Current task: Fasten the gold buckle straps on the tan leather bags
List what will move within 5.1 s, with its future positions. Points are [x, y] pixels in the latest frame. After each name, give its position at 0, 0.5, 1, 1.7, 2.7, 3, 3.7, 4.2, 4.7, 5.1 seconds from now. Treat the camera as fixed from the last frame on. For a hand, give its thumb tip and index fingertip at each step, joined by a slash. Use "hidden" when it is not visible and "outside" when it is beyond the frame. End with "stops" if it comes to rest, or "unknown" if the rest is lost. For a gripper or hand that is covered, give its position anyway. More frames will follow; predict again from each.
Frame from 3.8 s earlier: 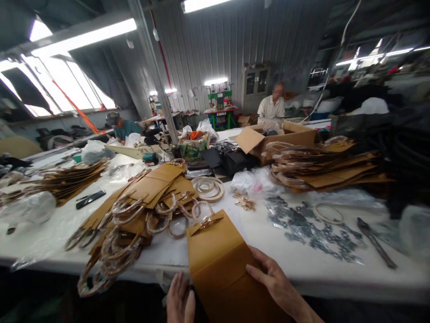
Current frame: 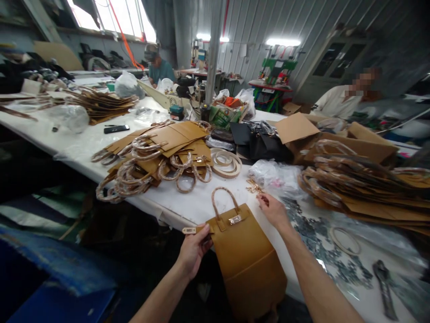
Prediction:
tan leather bag panel with handles: [247, 260] [242, 250] [236, 240] [252, 262] [258, 253] [234, 252] [227, 261] [227, 263] [223, 263] [222, 263]
small gold buckle fitting: [259, 195] hidden hidden [234, 220] [226, 228] [206, 232] [198, 233] [198, 233] [196, 233] [195, 232]
small gold buckle fitting: hidden hidden hidden hidden hidden hidden [249, 182] [225, 221] [217, 221] [215, 222]

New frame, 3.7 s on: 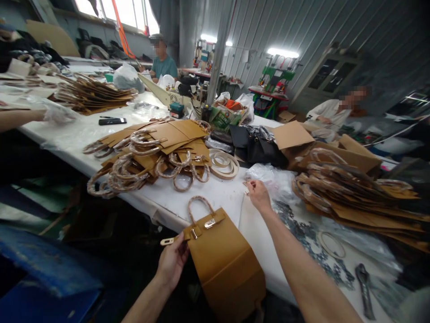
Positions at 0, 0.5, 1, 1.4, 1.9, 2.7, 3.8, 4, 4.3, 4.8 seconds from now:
tan leather bag panel with handles: [223, 262] [223, 265] [219, 265] [218, 264] [223, 265] [226, 265] [228, 268] [229, 270] [229, 272] [232, 273]
small gold buckle fitting: [195, 233] [195, 233] [192, 232] [192, 232] [196, 233] [196, 234] [202, 240] [204, 240] [203, 244] [203, 245]
small gold buckle fitting: [247, 185] [223, 222] [215, 222] [213, 223] [208, 227] [225, 213] [228, 227] [228, 226] [231, 224] [236, 220]
left hand: [184, 236]/[187, 233] [184, 236]/[187, 233] [183, 235]/[186, 233] [183, 234]/[186, 232] [191, 232]/[192, 232] [188, 235]/[191, 234] [203, 229]/[202, 231] [207, 228]/[205, 223] [205, 233]/[205, 225] [204, 235]/[207, 226]
right hand: [247, 181]/[249, 184] [225, 224]/[223, 226] [217, 229]/[211, 221] [216, 231]/[209, 226] [212, 226]/[207, 228] [226, 212]/[225, 213] [226, 216]/[225, 218] [227, 218]/[226, 219] [228, 221]/[225, 221] [238, 223]/[236, 212]

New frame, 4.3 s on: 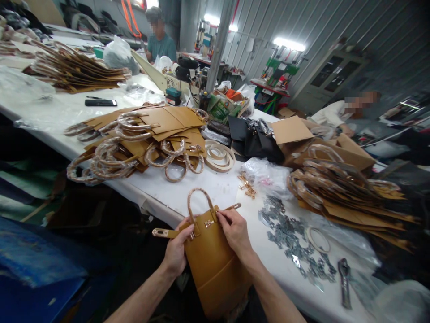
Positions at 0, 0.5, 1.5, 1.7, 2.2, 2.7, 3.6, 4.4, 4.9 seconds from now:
tan leather bag panel with handles: [216, 265] [219, 266] [239, 242] [232, 240] [234, 254] [219, 250] [217, 246] [222, 258] [217, 264]
small gray metal backing plate: hidden hidden hidden hidden hidden hidden [269, 205] [214, 213] [197, 219]
left hand: [194, 225]/[195, 217] [192, 227]/[197, 218] [239, 314]/[231, 242] [215, 258]/[214, 233] [196, 227]/[201, 219] [192, 225]/[189, 227] [187, 222]/[190, 219] [190, 219]/[192, 214] [192, 220]/[195, 214]
right hand: [219, 213]/[216, 213] [229, 216]/[228, 205] [234, 279]/[242, 250] [215, 296]/[221, 256] [270, 223]/[245, 234] [236, 208]/[234, 197] [268, 205]/[271, 209] [215, 213]/[215, 213] [199, 219]/[199, 221]

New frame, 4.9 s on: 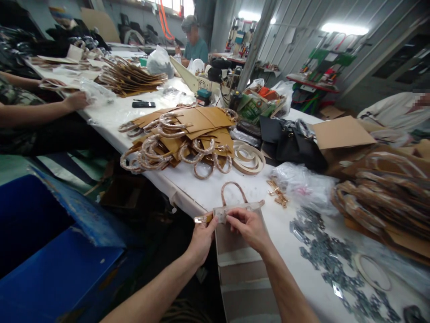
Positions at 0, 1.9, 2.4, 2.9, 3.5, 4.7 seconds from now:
tan leather bag panel with handles: [243, 265] hidden hidden [231, 219] [244, 258] [245, 254]
small gray metal backing plate: [224, 216] hidden hidden hidden [228, 204] [224, 204]

